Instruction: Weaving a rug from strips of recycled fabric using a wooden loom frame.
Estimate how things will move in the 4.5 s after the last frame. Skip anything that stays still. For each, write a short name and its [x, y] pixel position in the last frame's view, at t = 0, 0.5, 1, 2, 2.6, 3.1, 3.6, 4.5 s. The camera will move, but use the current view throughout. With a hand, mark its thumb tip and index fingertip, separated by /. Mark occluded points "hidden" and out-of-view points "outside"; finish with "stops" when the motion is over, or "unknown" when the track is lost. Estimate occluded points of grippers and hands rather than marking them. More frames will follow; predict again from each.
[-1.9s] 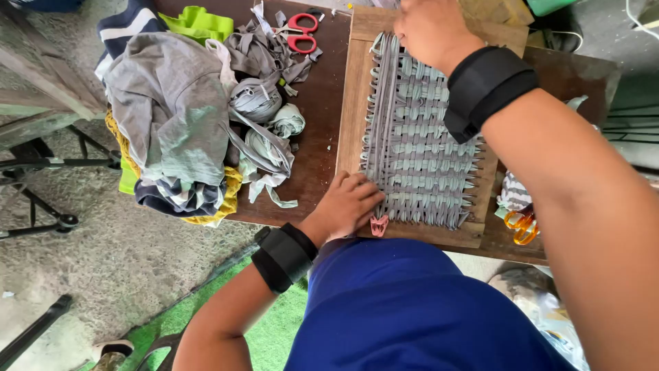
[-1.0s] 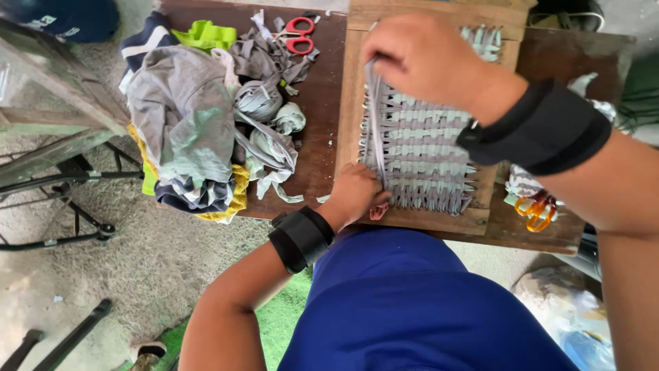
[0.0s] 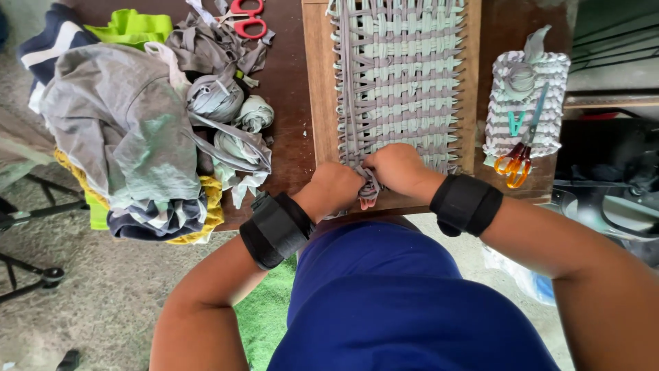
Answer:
grey fabric weaving strip: [369, 184] [365, 186] [364, 179] [378, 131] [391, 146] [383, 142] [364, 165] [364, 165]
left hand: [358, 189]/[352, 192] [352, 194]/[348, 195] [358, 196]/[346, 190] [359, 192]/[356, 179] [364, 166]/[353, 161] [371, 172]/[364, 156] [349, 177]/[352, 165] [361, 180]/[353, 175]
right hand: [374, 172]/[367, 168] [371, 170]/[374, 168] [368, 167]/[364, 166] [392, 94]/[397, 82] [417, 145]/[410, 131] [412, 140]/[404, 133] [368, 155]/[365, 154] [368, 145]/[370, 144]

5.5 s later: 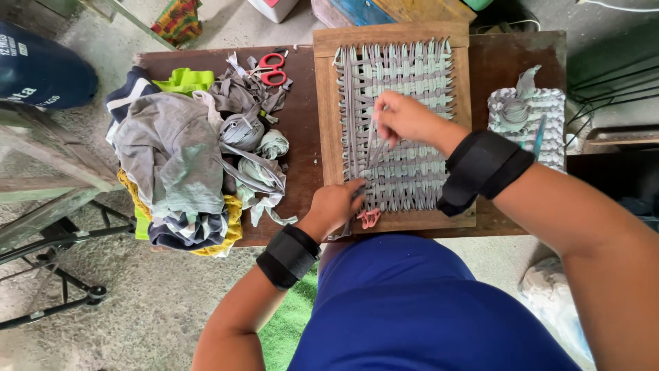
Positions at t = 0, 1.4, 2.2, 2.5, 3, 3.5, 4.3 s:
grey fabric weaving strip: [372, 155] [373, 173] [370, 173] [372, 166] stops
left hand: [362, 197]/[361, 182] [357, 181]/[364, 167] [368, 182]/[360, 183] stops
right hand: [374, 119]/[377, 122] [372, 161]/[369, 159] [370, 153]/[371, 152] [371, 155]/[371, 154] [370, 160]/[370, 154] [371, 164]/[371, 155] [369, 156]/[370, 156]

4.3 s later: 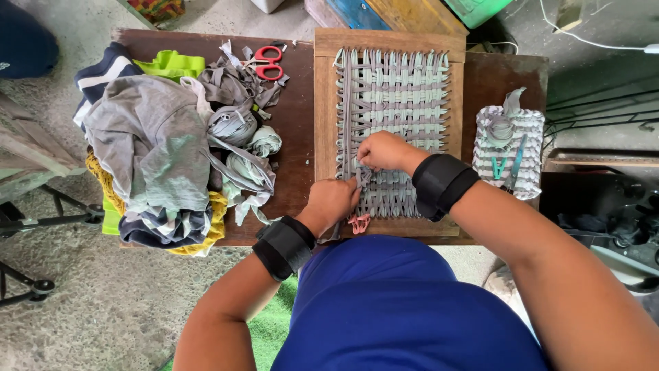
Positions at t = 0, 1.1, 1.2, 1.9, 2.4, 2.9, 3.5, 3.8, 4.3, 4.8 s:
grey fabric weaving strip: [362, 174] [378, 139] [381, 146] [357, 160] [353, 157] [354, 155] [352, 153] [351, 158] [361, 147] [360, 150]
left hand: [359, 190]/[349, 190] [358, 183]/[354, 160] [363, 176]/[355, 157] [348, 175]/[347, 174] [348, 174]/[348, 172] [353, 173]/[349, 174] [351, 174]/[349, 172] [352, 172]/[350, 169] [356, 173]/[353, 159] [356, 178]/[343, 141]
right hand: [362, 163]/[363, 164] [377, 102]/[386, 96] [376, 129]/[384, 120] [362, 151]/[357, 152] [360, 145]/[362, 146] [361, 146]/[361, 144] [361, 155]/[359, 144] [357, 145]/[360, 146] [361, 134]/[363, 130] [367, 145]/[369, 135]

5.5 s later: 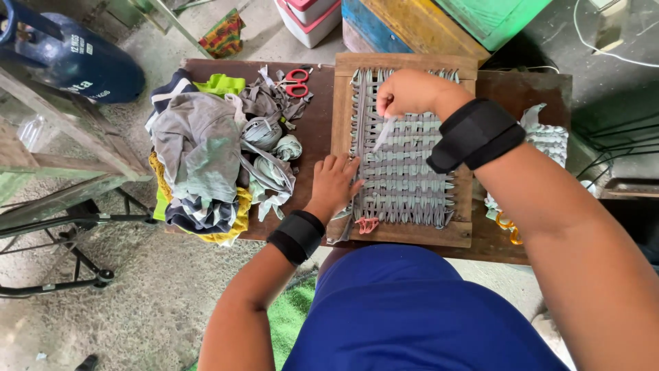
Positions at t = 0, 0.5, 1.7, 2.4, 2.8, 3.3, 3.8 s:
grey fabric weaving strip: [383, 135] [382, 130] [375, 148] [375, 155] [374, 151] stops
left hand: [362, 182]/[357, 157] [383, 147]/[379, 146] [376, 165]/[371, 145] [365, 165]/[364, 160] [364, 170]/[368, 153] [365, 173]/[368, 156] [365, 173]/[367, 150]
right hand: [392, 114]/[386, 113] [390, 120]/[380, 121] [380, 133]/[379, 129] [377, 140]/[374, 137] [378, 148]/[382, 143] [377, 137]/[381, 140] [375, 142]/[376, 139]

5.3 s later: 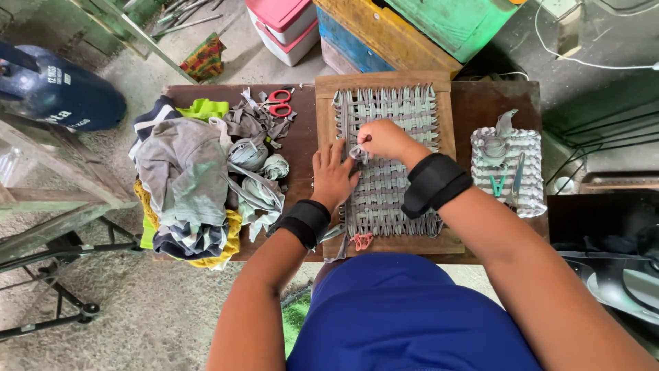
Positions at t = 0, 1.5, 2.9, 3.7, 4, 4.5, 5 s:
grey fabric weaving strip: [358, 155] [361, 154] [363, 147] [358, 137] stops
left hand: [358, 175]/[351, 158] [351, 177]/[351, 160] [363, 159]/[357, 135] [358, 158]/[353, 143] stops
right hand: [362, 147]/[360, 145] [364, 146]/[366, 143] [371, 148]/[372, 144] [361, 139]/[360, 130] [360, 137]/[359, 126] [366, 132]/[367, 128] [361, 132]/[361, 125]

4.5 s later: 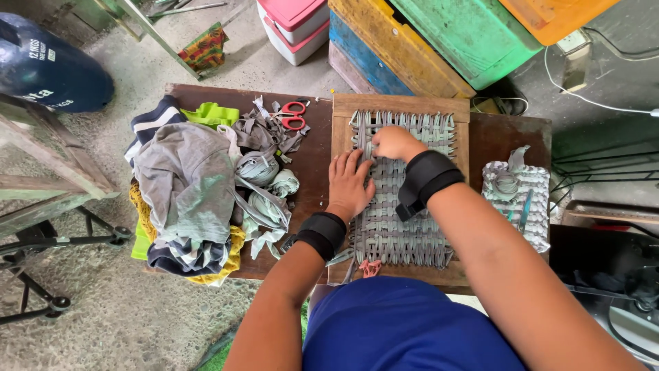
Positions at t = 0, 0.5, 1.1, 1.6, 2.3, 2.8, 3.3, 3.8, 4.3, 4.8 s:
grey fabric weaving strip: [371, 150] [370, 150] [373, 145] [373, 134] [374, 140] [371, 139] [374, 137] [377, 129] [373, 124] [371, 135]
left hand: [372, 181]/[370, 163] [370, 180]/[367, 159] [370, 179]/[366, 151] [372, 167]/[368, 137] [375, 163]/[370, 140] [372, 166]/[367, 143] [370, 167]/[366, 145] [371, 167]/[369, 140] [371, 166]/[366, 137] [365, 164]/[363, 140]
right hand: [378, 149]/[379, 145] [373, 150]/[374, 143] [381, 134]/[381, 132] [375, 125]/[373, 123] [375, 143]/[375, 137] [377, 133]/[380, 130] [376, 131]/[376, 135] [381, 111]/[381, 111] [379, 105]/[378, 105] [366, 125]/[374, 87]

